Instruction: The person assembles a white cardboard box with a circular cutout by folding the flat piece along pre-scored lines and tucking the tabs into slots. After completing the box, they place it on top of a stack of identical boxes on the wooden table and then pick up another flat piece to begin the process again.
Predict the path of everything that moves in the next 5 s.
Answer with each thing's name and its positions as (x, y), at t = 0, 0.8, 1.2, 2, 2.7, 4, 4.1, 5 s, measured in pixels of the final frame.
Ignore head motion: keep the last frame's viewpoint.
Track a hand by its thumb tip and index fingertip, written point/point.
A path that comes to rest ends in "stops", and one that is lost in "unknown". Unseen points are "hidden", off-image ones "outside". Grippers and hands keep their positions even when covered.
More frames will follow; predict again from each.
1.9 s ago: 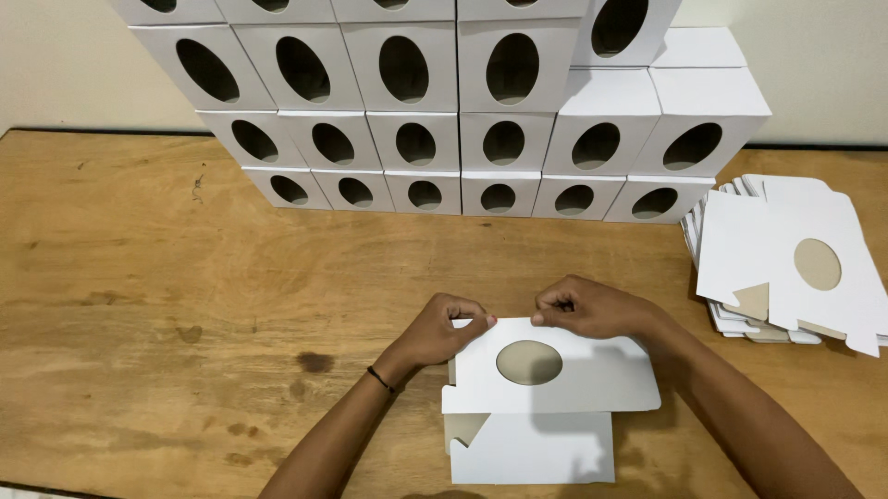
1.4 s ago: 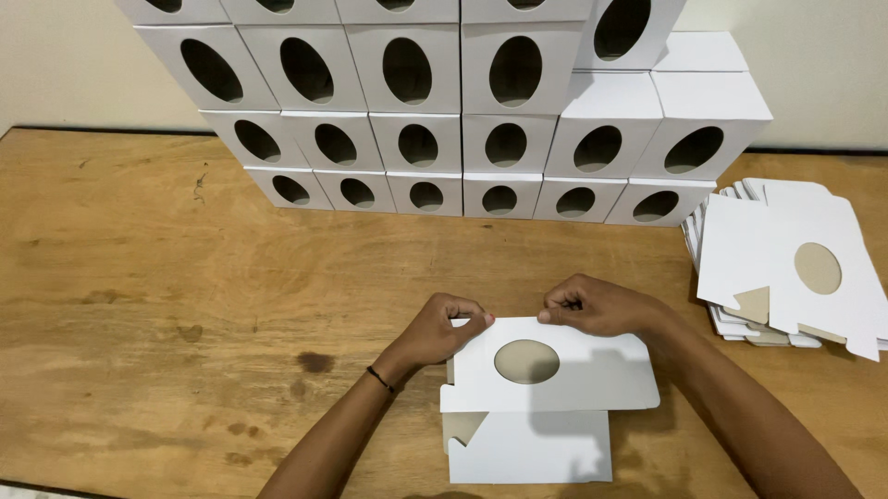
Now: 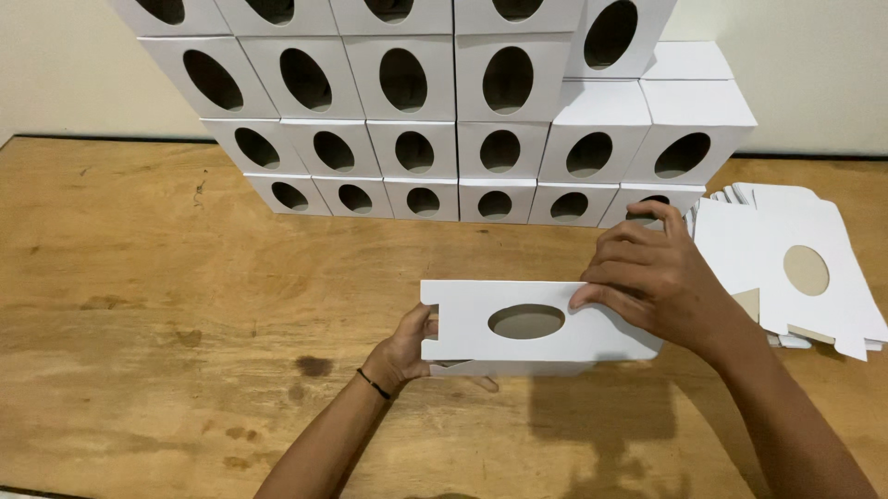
white cardboard box with oval cutout: (534, 327) (499, 317) (491, 313) (501, 318) (499, 317) (528, 321) (520, 308) (517, 342)
left hand: (452, 301)/(499, 316) (410, 273)/(473, 268) (405, 273)/(464, 261) (440, 307)/(488, 264) (474, 394)/(434, 236) (481, 400)/(461, 269) (466, 385)/(464, 264) (466, 364)/(495, 269)
right hand: (566, 300)/(589, 287) (531, 299)/(520, 290) (523, 311)/(508, 292) (505, 417)/(485, 282) (532, 359)/(518, 313) (613, 339)/(592, 264) (611, 373)/(582, 275) (573, 398)/(528, 311)

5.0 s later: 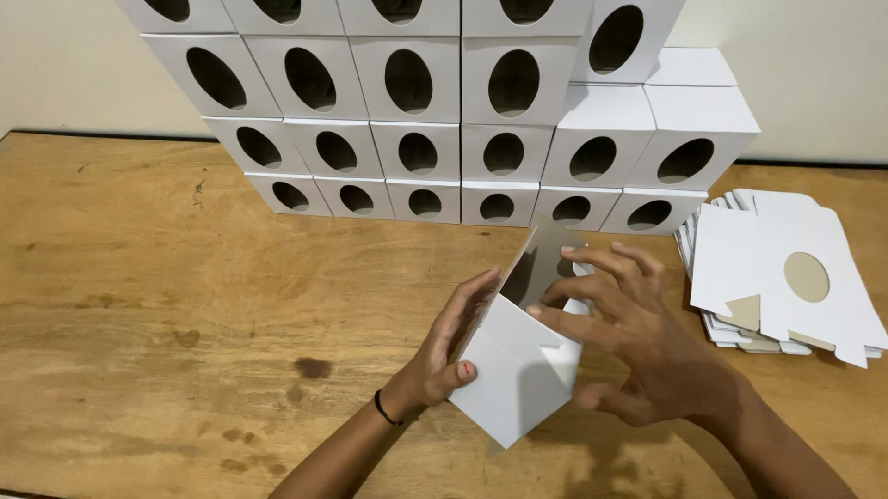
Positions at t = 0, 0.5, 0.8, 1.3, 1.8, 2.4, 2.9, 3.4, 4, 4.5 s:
white cardboard box with oval cutout: (520, 347) (520, 348) (520, 352) (528, 353) (513, 346) (524, 353) (526, 363) (515, 371) (480, 371) (476, 374)
left hand: (470, 368)/(498, 272) (476, 373)/(501, 273) (480, 377)/(497, 271) (476, 379)/(515, 289) (468, 342)/(512, 325) (483, 330)/(526, 342) (480, 329)/(525, 337) (471, 318)/(509, 331) (470, 307)/(510, 323) (463, 298)/(498, 312)
right hand: (577, 403)/(531, 316) (575, 380)/(543, 335) (584, 381)/(550, 344) (573, 435)/(558, 379) (550, 373)/(554, 371) (560, 349)/(562, 351) (557, 341)/(561, 349) (549, 315)/(548, 318) (549, 327)/(582, 354) (535, 355)/(589, 375)

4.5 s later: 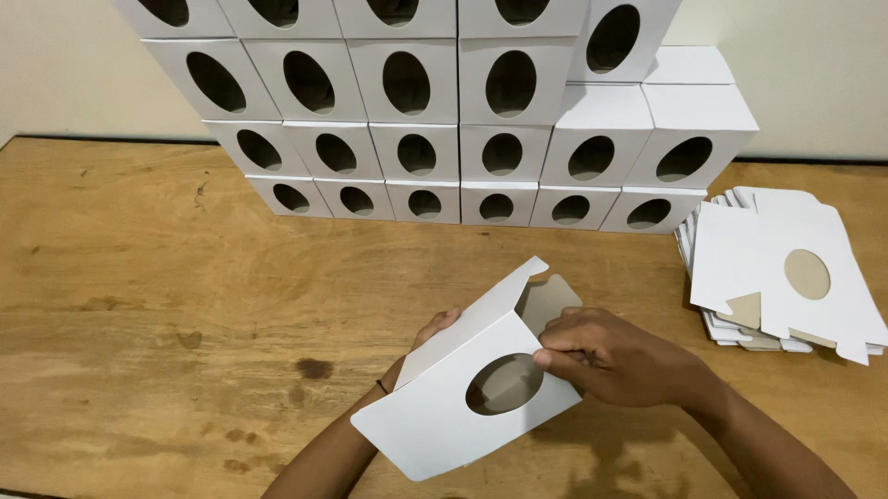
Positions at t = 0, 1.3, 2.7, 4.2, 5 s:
white cardboard box with oval cutout: (475, 374) (474, 365) (485, 372) (494, 342) (501, 317)
left hand: (463, 298)/(497, 312) (438, 323)/(463, 334) (473, 317)/(499, 331) (458, 348)/(501, 295) (513, 376)/(436, 273)
right hand: (533, 355)/(587, 374) (551, 369)/(576, 383) (549, 367)/(581, 379) (558, 333)/(568, 331) (537, 365)/(534, 359)

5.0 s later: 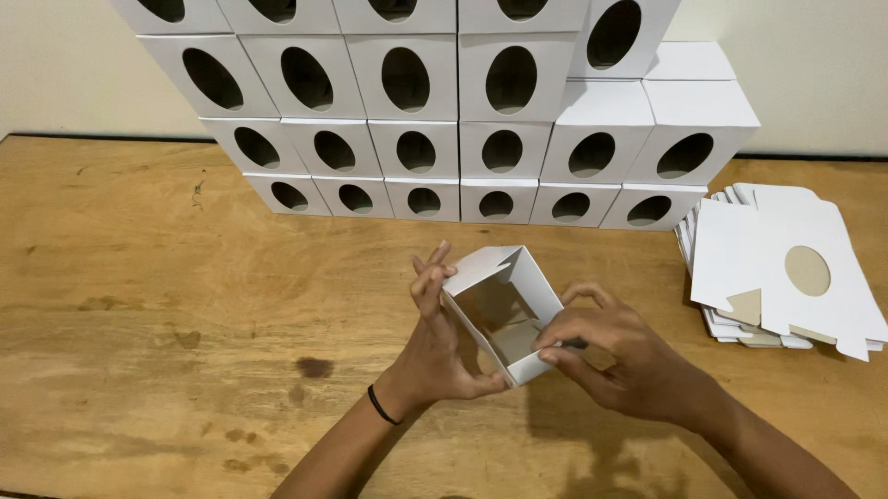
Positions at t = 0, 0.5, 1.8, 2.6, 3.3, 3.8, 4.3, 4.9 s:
white cardboard box with oval cutout: (504, 313) (474, 303) (467, 318) stops
left hand: (515, 372)/(438, 270) (484, 339)/(418, 313) (493, 373)/(436, 365) (449, 360)/(427, 349) (449, 362)/(427, 351) (454, 371)/(428, 347) (483, 384)/(432, 355) (465, 370)/(433, 350)
right hand: (540, 361)/(537, 355) (522, 340)/(519, 316) (519, 332)/(538, 359) (519, 343)/(553, 377) (517, 364)/(557, 392) (518, 346)/(556, 383) (535, 323)/(569, 361) (543, 312)/(586, 350)

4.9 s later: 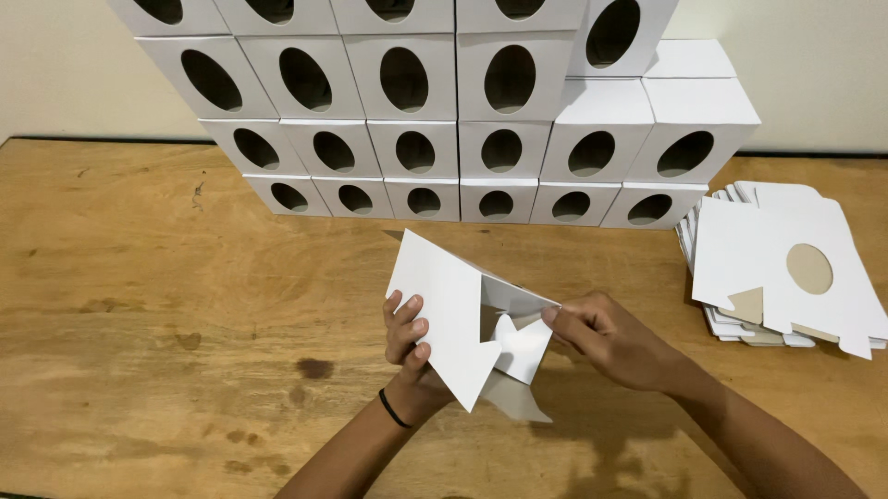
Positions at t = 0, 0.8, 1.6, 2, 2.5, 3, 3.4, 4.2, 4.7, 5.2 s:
white cardboard box with oval cutout: (468, 316) (473, 310) (518, 337) (518, 343) (521, 346) (523, 359) (516, 373) (516, 394) stops
left hand: (464, 371)/(432, 351) (499, 359)/(425, 333) (505, 422)/(467, 325) (502, 431)/(479, 359) (498, 434)/(483, 359) (483, 438)/(472, 335) (465, 381)/(502, 292) (479, 389)/(537, 315) (472, 382)/(540, 324) (465, 396)/(530, 308)
right hand: (542, 312)/(585, 350) (547, 315)/(587, 358) (583, 357)/(537, 345) (544, 376)/(531, 356) (539, 392)/(532, 367) (562, 384)/(528, 350) (579, 312)/(567, 275) (541, 332)/(558, 353) (557, 313)/(600, 350) (573, 318)/(597, 351)

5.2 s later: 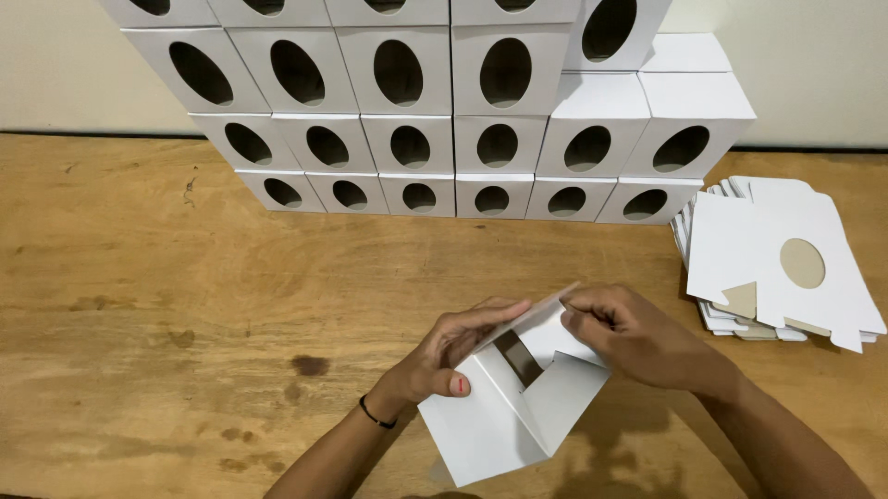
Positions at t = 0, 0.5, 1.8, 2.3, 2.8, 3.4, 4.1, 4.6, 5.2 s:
white cardboard box with oval cutout: (511, 388) (512, 384) (505, 376) (508, 371) (535, 372) (501, 255) (477, 259) stops
left hand: (462, 392)/(527, 304) (467, 404)/(526, 302) (460, 381)/(514, 296) (454, 368)/(513, 296) (489, 326)/(518, 318) (465, 319)/(462, 267) (479, 302)/(474, 316) (478, 295)/(482, 300) (476, 303)/(477, 304)
right hand: (570, 313)/(593, 346) (570, 315)/(608, 344) (575, 335)/(625, 351) (575, 335)/(554, 317) (566, 303)/(567, 331) (557, 270)/(550, 289) (509, 322)/(538, 271) (504, 344)/(529, 279) (511, 332)/(507, 300)

